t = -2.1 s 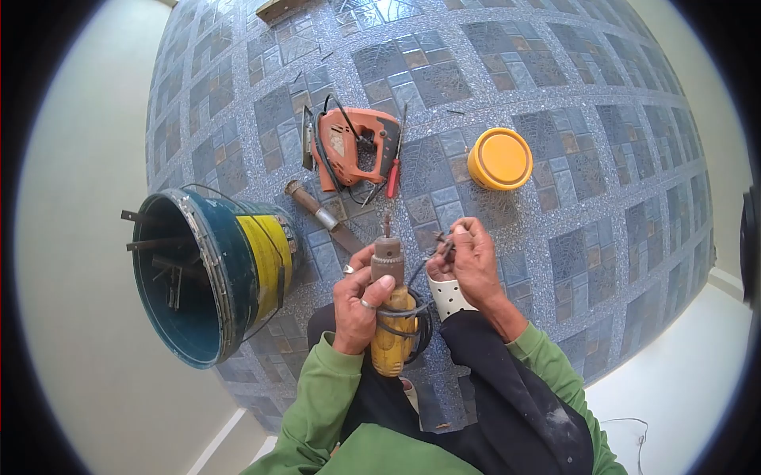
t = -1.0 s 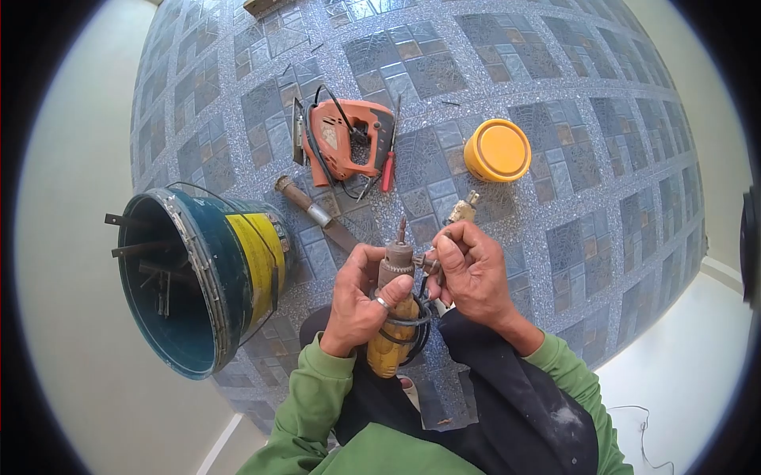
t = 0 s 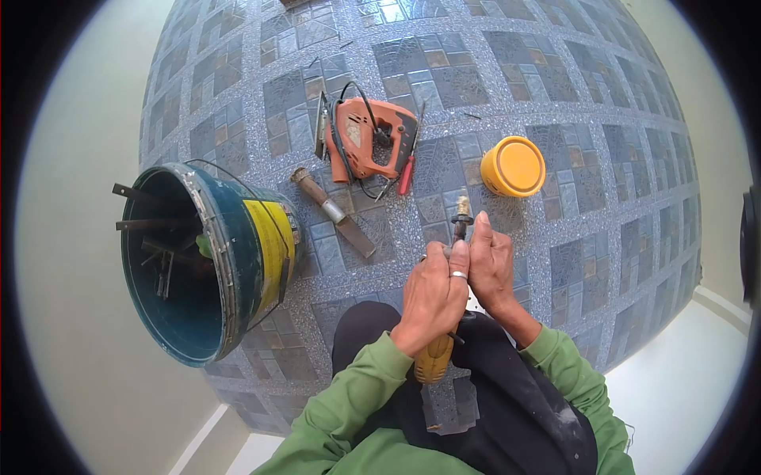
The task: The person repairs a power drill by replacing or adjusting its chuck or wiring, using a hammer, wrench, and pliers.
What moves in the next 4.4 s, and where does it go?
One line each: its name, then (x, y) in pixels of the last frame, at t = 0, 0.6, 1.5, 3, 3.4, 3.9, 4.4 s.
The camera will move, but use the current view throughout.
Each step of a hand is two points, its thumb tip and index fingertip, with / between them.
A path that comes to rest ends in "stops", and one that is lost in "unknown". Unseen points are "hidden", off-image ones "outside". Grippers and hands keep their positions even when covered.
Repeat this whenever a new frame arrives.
yellow corded power drill: (438, 338) (397, 307) (389, 333) (403, 281) (405, 276) (402, 281) (411, 310)
claw hammer with wooden handle: hidden hidden hidden hidden outside outside (627, 456)
left hand: (461, 246)/(446, 262) (406, 216)/(406, 233) (390, 253)/(383, 264) (395, 212)/(396, 220) (396, 209)/(397, 217) (399, 212)/(402, 217) (400, 226)/(400, 232)
right hand: (479, 214)/(466, 256) (417, 209)/(419, 230) (411, 207)/(402, 252) outside outside unknown

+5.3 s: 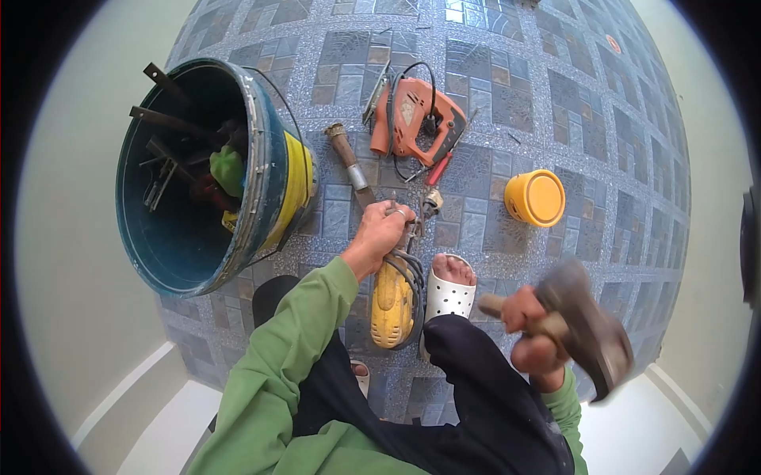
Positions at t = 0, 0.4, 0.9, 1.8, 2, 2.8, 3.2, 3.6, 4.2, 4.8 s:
yellow corded power drill: (395, 291) (393, 297) (388, 299) (390, 300) (397, 308) (458, 356) (456, 335) (442, 332) (441, 328) (422, 308)
metal chuck key: hidden (422, 236) (423, 241) (432, 249) (439, 253) hidden hidden hidden hidden hidden
claw hammer with wooden handle: (559, 324) (508, 299) (507, 316) (490, 310) (509, 290) (515, 307) stops
thin rusty drill bit: hidden (400, 216) (403, 218) (414, 225) (420, 229) hidden hidden hidden hidden hidden
left hand: (409, 210)/(410, 217) (412, 223)/(412, 230) (416, 230)/(413, 237) (422, 240)/(417, 246) (428, 245)/(421, 248) (491, 274)/(478, 275) (464, 234)/(448, 248) (459, 228)/(438, 244) (469, 227)/(456, 248) (436, 207)/(432, 223)
right hand: (500, 319)/(496, 300) (482, 301)/(483, 286) (482, 313)/(489, 300) (478, 313)/(493, 306) (499, 299)/(511, 298) (508, 263)/(478, 282) (479, 229)/(459, 250) (474, 219)/(449, 244) (491, 227)/(470, 245) (455, 213)/(451, 229)

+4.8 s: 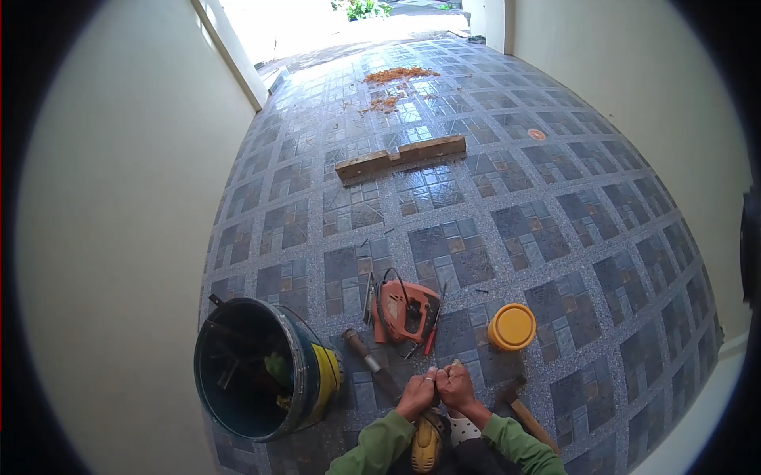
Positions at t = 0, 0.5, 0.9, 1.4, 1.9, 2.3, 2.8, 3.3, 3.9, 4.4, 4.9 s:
yellow corded power drill: (427, 437) (444, 434) (459, 451) (436, 446) (426, 428) (422, 432) (417, 419) stops
small yellow tub of bits: (510, 329) (510, 329) (510, 329) (510, 329) (508, 329) (503, 340) (503, 342) (505, 346) stops
round yellow lid: (514, 325) (514, 325) (514, 325) (514, 325) (511, 323) (506, 334) (506, 336) (511, 342) (516, 342) (554, 350) (556, 366)
left hand: (430, 368)/(434, 380) (455, 372)/(462, 384) (490, 396)/(476, 404) (473, 407)/(475, 407) (446, 383)/(442, 392) (448, 394)/(435, 392) (452, 378)/(435, 365) (508, 369)/(501, 324) (498, 371)/(494, 330) (482, 371)/(478, 328) (428, 406)/(426, 380)
right hand: (438, 369)/(441, 380) (468, 372)/(465, 384) (497, 401)/(499, 418) (485, 419)/(482, 400) (490, 337)/(510, 301) (487, 352)/(505, 313) (483, 351)/(509, 314) (497, 347)/(518, 318) (503, 344)/(514, 322) (536, 344)/(566, 326) (519, 343)/(525, 336)

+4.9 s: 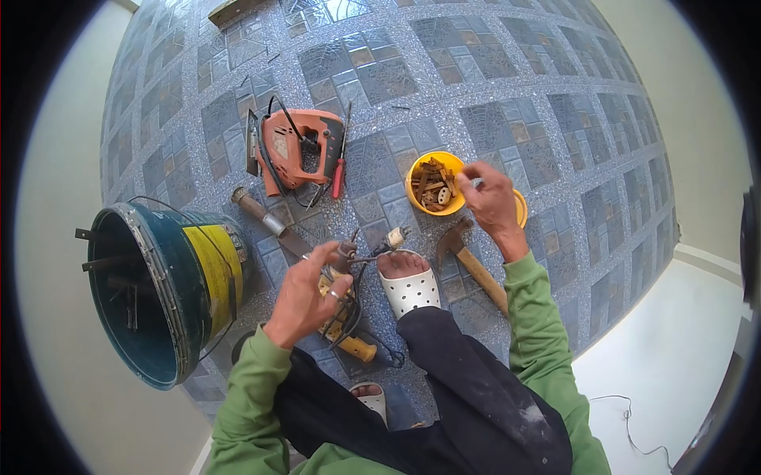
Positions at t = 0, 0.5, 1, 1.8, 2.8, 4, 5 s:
metal Forstner boring bit: hidden hidden (439, 195) (416, 249) (362, 263) (369, 263) (369, 264)
left hand: (344, 278)/(334, 239) (335, 297)/(323, 261) (358, 298)/(350, 264) (407, 281)/(402, 245) (370, 273)/(376, 252) (373, 272)/(379, 246) (374, 274)/(378, 253)
right hand: (461, 174)/(469, 166) (444, 180)/(445, 172) (459, 211)/(458, 207) (432, 253)/(422, 243) (425, 193)/(429, 182) (392, 261)/(389, 241) (385, 275)/(384, 256)

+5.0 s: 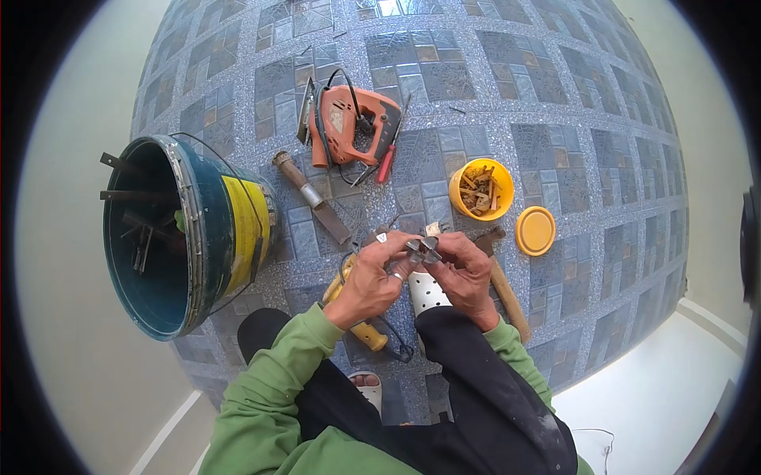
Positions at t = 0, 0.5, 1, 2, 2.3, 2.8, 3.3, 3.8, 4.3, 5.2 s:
metal Forstner boring bit: (414, 249) (414, 244) (404, 241) (400, 250) (444, 245) (431, 247) (418, 249) (406, 250) hidden hidden
metal Forstner boring bit: (430, 249) (429, 260) (473, 196) hidden hidden hidden hidden hidden hidden hidden
left hand: (416, 260)/(424, 241) (415, 255)/(408, 250) (412, 259)/(402, 252) (394, 259)/(388, 252) (372, 230)/(369, 222) (396, 219)/(393, 218) (392, 215)/(391, 219) (394, 224)/(391, 224) (394, 227)/(391, 226) (386, 210)/(385, 220)
right hand: (425, 263)/(429, 244) (425, 254)/(428, 258) (467, 202)/(476, 209) (406, 272)/(406, 255) (419, 249)/(426, 259) (395, 235)/(384, 255) (385, 249)/(394, 245) (384, 249)/(396, 242) (388, 239)/(397, 259) (384, 246)/(388, 237)

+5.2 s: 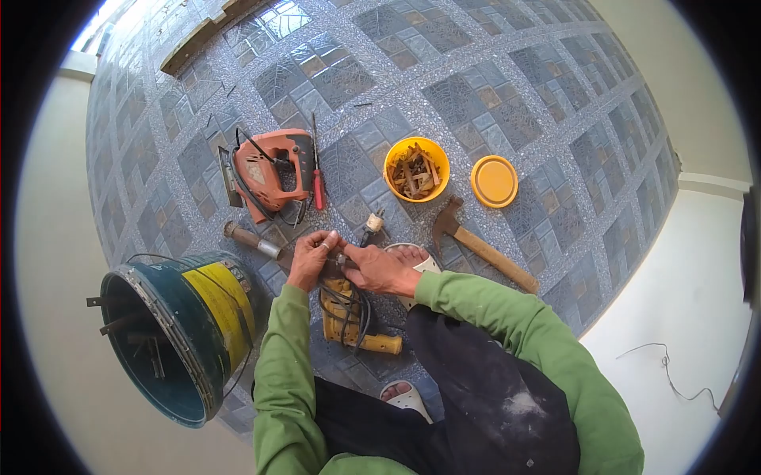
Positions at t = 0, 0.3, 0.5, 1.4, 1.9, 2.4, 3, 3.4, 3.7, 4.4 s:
yellow corded power drill: (344, 309) (344, 309) (344, 309) (344, 309) (344, 309) (344, 309) (346, 314) (347, 313) (344, 316) (330, 343)
metal chuck key: hidden (344, 256) hidden hidden hidden hidden (338, 262) (366, 256) (358, 249) (324, 259)
thin rusty drill bit: (334, 247) (332, 245) (332, 242) (350, 216) (405, 161) hidden hidden hidden hidden hidden
metal Forstner boring bit: hidden (363, 254) (364, 250) (353, 248) (354, 249) (354, 250) (359, 250) (391, 241) (380, 237) (428, 176)
left hand: (335, 232)/(341, 241) (333, 228)/(338, 238) (333, 227)/(339, 234) (330, 195)/(338, 197) (394, 170)/(389, 164) (337, 191)/(331, 185) (337, 274)/(324, 258) (337, 273)/(323, 264) (340, 284)/(326, 269) (328, 345)/(298, 330)
right hand: (348, 267)/(349, 256) (344, 261)/(353, 259) (343, 252)/(358, 259) (339, 257)/(353, 256) (344, 260)/(351, 245) (347, 258)/(354, 252) (350, 254)/(359, 258) (380, 245)/(387, 255) (371, 241)/(379, 246) (426, 177)/(431, 171)

